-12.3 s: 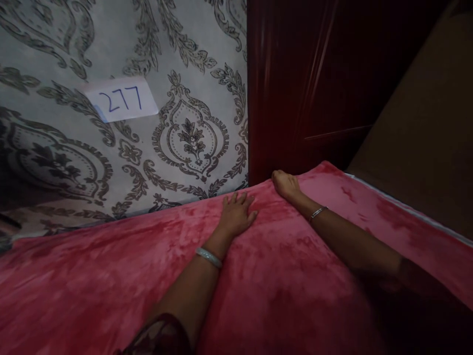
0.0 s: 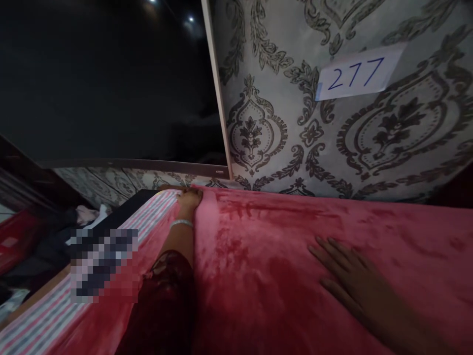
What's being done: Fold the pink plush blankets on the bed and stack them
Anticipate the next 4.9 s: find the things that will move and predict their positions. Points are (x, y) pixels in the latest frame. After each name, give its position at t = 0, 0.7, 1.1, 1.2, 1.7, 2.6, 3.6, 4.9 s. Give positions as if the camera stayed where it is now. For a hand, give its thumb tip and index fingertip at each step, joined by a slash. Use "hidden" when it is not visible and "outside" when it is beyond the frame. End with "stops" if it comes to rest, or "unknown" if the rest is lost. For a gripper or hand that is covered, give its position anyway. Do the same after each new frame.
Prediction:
pink plush blanket: (325, 286) (343, 306) (382, 334) (398, 354) outside outside (357, 332) outside
left hand: (201, 192)/(198, 193) (245, 201)/(246, 194) (239, 197)/(235, 189) (250, 201)/(247, 193) (292, 235)/(290, 215) (210, 294)/(213, 261) unknown
right hand: (320, 282)/(308, 249) (315, 276)/(305, 246) (314, 272)/(306, 241) (315, 272)/(306, 241) (324, 275)/(314, 245) outside outside outside

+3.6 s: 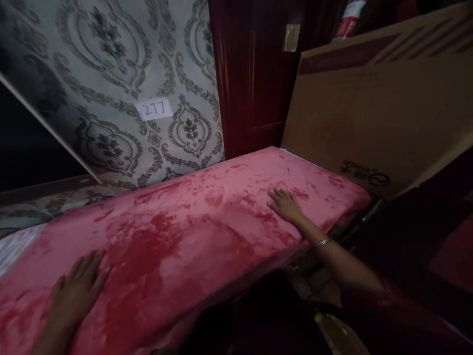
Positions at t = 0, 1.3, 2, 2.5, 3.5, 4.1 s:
pink plush blanket: (203, 232) (226, 229) (222, 229) (225, 228) (210, 238) (211, 238)
right hand: (271, 205)/(270, 196) (206, 227)/(206, 229) (206, 220)/(205, 225) (204, 220)/(205, 222) (198, 236)/(208, 235) (197, 236)/(208, 235)

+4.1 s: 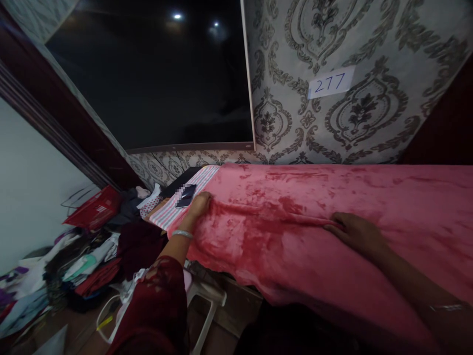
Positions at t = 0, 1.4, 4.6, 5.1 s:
pink plush blanket: (344, 237) (341, 237) (357, 242) (362, 227)
right hand: (325, 223)/(336, 230) (327, 224)/(334, 228) (388, 183)/(390, 187) (385, 165)/(389, 169)

